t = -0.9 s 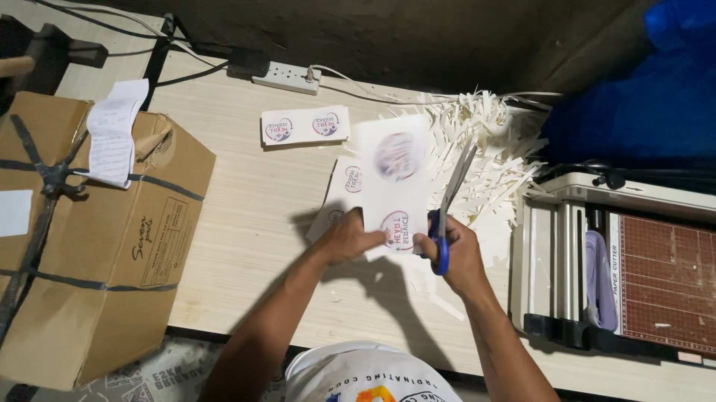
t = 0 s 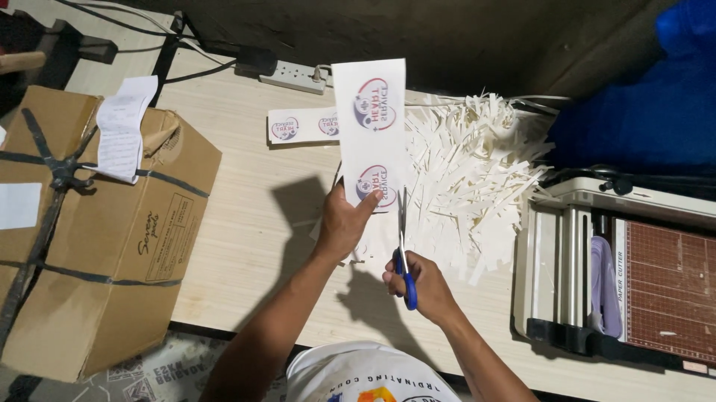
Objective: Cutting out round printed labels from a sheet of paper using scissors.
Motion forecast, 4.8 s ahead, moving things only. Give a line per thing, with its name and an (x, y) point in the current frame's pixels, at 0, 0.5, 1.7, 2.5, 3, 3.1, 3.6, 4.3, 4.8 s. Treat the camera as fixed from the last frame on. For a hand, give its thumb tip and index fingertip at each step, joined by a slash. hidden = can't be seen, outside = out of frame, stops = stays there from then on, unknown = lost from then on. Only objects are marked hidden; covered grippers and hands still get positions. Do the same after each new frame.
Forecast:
blue-handled scissors: (404, 248) (406, 244) (410, 233) (419, 218) (420, 215) (421, 215) (431, 198) (436, 198) (513, 182)
white paper sheet with two round logos: (371, 136) (377, 135) (384, 152) (391, 164) (392, 163) (392, 162) (403, 177) (407, 186) (421, 223)
left hand: (380, 192)/(374, 180) (385, 191)/(379, 179) (389, 208)/(384, 198) (394, 219)/(387, 213) (396, 217)/(390, 209) (396, 218)/(390, 209) (400, 230)/(397, 221) (405, 237)/(394, 215) (390, 255)/(386, 225)
right hand: (384, 275)/(388, 272) (390, 271)/(392, 273) (390, 257)/(393, 261) (394, 240)/(398, 246) (395, 235)/(402, 245) (396, 234)/(401, 244) (406, 217)/(402, 216) (411, 213)/(409, 217) (472, 199)/(480, 202)

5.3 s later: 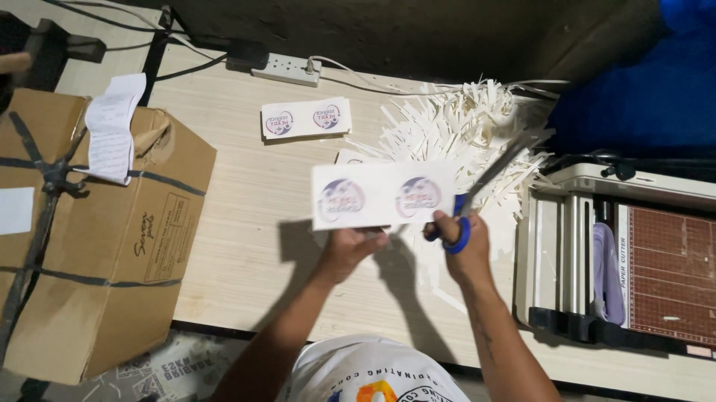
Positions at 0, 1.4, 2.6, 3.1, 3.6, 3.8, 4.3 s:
blue-handled scissors: (472, 195) (397, 235) (442, 213) (440, 208) (395, 241) (397, 238) (397, 235)
white paper sheet with two round logos: (383, 195) (329, 182) (355, 190) (393, 172) (361, 134) (365, 134) (368, 134)
left hand: (382, 240)/(379, 211) (377, 190)/(375, 187) (387, 223)/(389, 214) (397, 219)/(389, 202) (372, 185)/(367, 173) (375, 186)/(371, 174) (379, 186)/(374, 177)
right hand: (437, 212)/(437, 215) (379, 260)/(386, 267) (414, 232)/(412, 229) (409, 227)/(414, 226) (377, 268)/(382, 264) (381, 265)/(382, 262) (379, 261)/(386, 266)

